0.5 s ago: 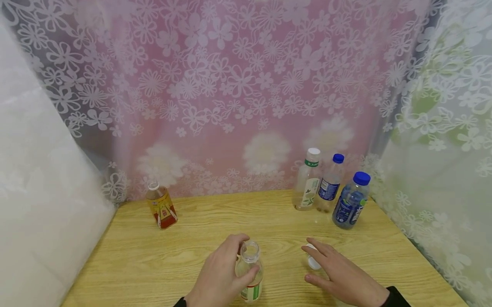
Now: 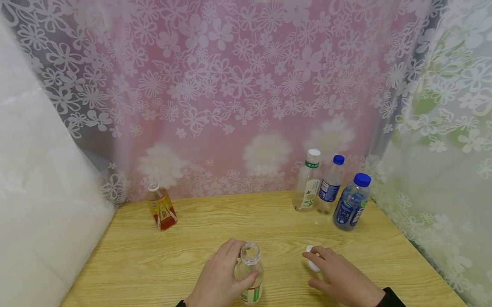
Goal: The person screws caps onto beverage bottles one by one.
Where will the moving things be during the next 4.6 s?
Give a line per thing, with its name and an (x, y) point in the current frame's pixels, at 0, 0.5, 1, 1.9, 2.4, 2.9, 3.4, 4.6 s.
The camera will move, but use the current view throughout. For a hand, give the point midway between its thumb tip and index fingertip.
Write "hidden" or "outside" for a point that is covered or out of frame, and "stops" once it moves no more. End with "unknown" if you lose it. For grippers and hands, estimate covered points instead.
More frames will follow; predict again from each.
wide white bottle cap: (314, 265) (314, 265) (314, 266) (315, 267) (311, 262) (299, 257) (281, 250) (247, 243)
right hand: (307, 268) (309, 274) (311, 269) (313, 271) (305, 264) (291, 258) (276, 252) (248, 244)

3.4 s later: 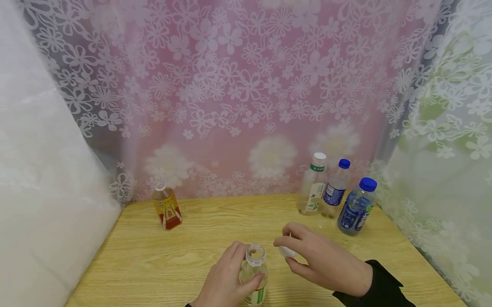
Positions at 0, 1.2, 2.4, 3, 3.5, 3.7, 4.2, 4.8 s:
wide white bottle cap: (288, 251) (256, 242) (254, 251) (254, 254) (254, 255) (255, 256) (255, 256) (255, 252)
right hand: (281, 253) (254, 244) (258, 258) (251, 259) (253, 260) (253, 261) (254, 262) (249, 258)

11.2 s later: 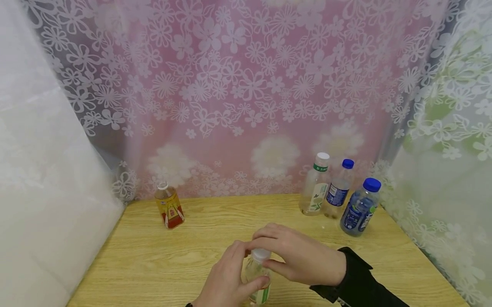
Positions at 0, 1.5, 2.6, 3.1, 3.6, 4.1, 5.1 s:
short clear bottle with green and white label: (258, 278) (331, 212) (336, 211) stops
wide white bottle cap: (261, 254) (340, 187) (345, 188) stops
left hand: (266, 261) (260, 266) (260, 266) (260, 267) (259, 266) (259, 266) (253, 260)
right hand: (256, 258) (337, 188) (341, 187) (340, 188) (338, 193) (321, 211) (302, 242)

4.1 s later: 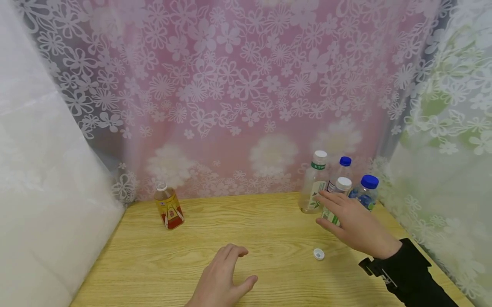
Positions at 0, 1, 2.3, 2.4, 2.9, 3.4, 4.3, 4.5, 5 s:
tea bottle with yellow and red label: (169, 207) (169, 207) (169, 207) (169, 207) (169, 207) (170, 206) (170, 207) (172, 207) (189, 209)
left hand: (258, 264) (252, 259) (180, 211) (176, 208) (167, 199) (167, 198) (169, 204) (173, 203) (190, 205)
right hand: (318, 208) (300, 239) (298, 249) (298, 249) unknown

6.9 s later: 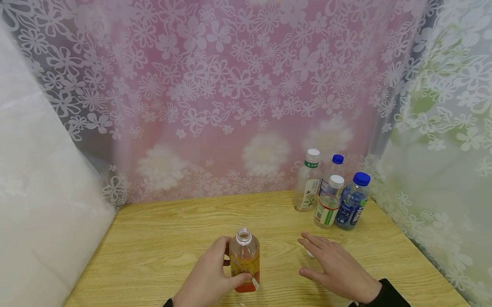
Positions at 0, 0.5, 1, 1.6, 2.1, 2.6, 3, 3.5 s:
tea bottle with yellow and red label: (245, 263) (250, 270) (249, 275) (247, 279) stops
left hand: (250, 257) (255, 266) (254, 272) (251, 277) stops
right hand: (300, 254) (301, 254) (301, 254) (301, 254) (304, 258) (308, 259) (314, 259) (309, 261)

